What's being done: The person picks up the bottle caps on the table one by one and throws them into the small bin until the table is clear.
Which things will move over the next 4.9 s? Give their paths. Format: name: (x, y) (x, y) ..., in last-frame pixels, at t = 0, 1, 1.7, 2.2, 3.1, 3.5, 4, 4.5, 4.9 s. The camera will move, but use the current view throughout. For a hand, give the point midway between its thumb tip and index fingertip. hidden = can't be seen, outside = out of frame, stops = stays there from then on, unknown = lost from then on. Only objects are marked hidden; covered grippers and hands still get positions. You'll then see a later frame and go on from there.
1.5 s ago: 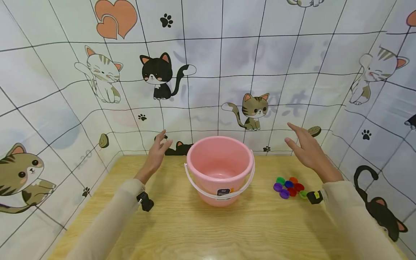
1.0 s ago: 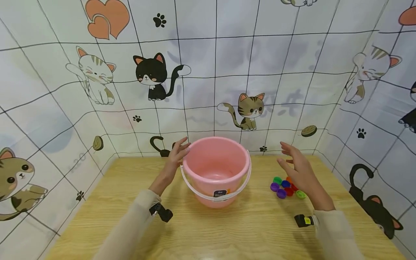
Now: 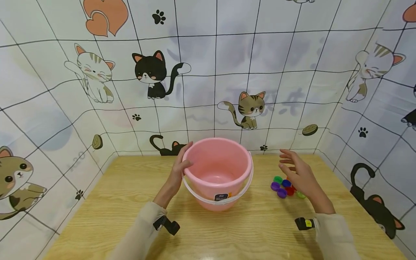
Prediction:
pink plastic bucket: (217, 174) (219, 185) stops
lime green bottle cap: (300, 194) (300, 194) (301, 194) (300, 192) (303, 187) (304, 182) (300, 178) (295, 175) (294, 173)
left hand: (195, 152) (195, 161) stops
right hand: (283, 157) (296, 171) (302, 190) (303, 192) (305, 188) (304, 183) (299, 180) (295, 175) (294, 173)

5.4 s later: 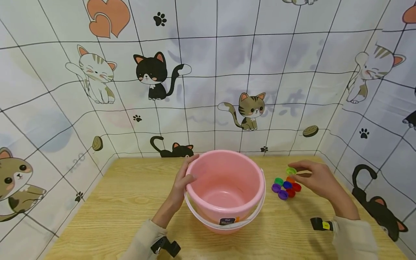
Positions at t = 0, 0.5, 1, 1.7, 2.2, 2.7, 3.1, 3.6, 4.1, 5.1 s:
pink plastic bucket: (224, 191) (229, 193) (231, 194) (231, 194) (231, 194) (231, 194) (231, 193) (231, 194) stops
lime green bottle cap: (291, 171) (291, 167) (286, 164) (280, 164) (278, 164) (277, 163) (274, 164) (266, 165) (259, 168) (238, 160)
right hand: (293, 172) (291, 170) (286, 167) (281, 167) (279, 167) (278, 167) (274, 168) (267, 168) (259, 168) (238, 164)

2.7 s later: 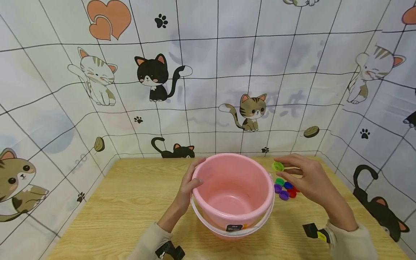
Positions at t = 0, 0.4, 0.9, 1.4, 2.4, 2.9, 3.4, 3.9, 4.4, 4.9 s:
lime green bottle cap: (278, 167) (275, 168) (267, 168) (260, 172) (239, 164) (230, 163) (223, 160) (223, 159) (226, 158) (215, 205)
right hand: (279, 169) (275, 170) (268, 170) (260, 170) (239, 166) (232, 164) (224, 161) (225, 159) (228, 158) (231, 160)

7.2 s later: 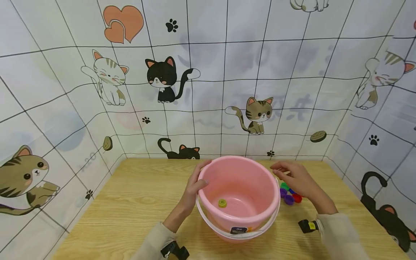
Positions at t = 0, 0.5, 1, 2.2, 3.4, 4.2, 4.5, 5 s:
right hand: (274, 170) (281, 177) (287, 180) (306, 185) (304, 191) (305, 194) stops

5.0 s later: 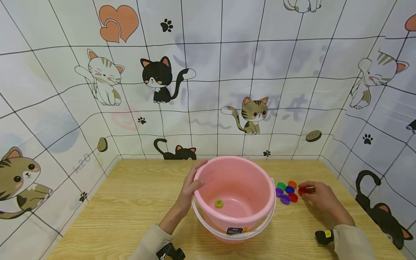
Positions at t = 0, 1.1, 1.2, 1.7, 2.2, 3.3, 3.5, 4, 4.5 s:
red bottle cap: (302, 191) (302, 189) (302, 188) (300, 186) (300, 185) (295, 183) (293, 182) (291, 180) (290, 178)
right hand: (304, 192) (302, 190) (302, 190) (300, 188) (300, 187) (295, 185) (293, 184) (291, 183) (290, 180)

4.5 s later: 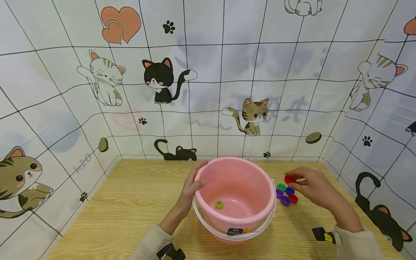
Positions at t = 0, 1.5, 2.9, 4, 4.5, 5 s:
red bottle cap: (290, 179) (266, 167) (239, 155) (228, 195) stops
right hand: (290, 182) (267, 171) (243, 158) (239, 157) (240, 157) (248, 152)

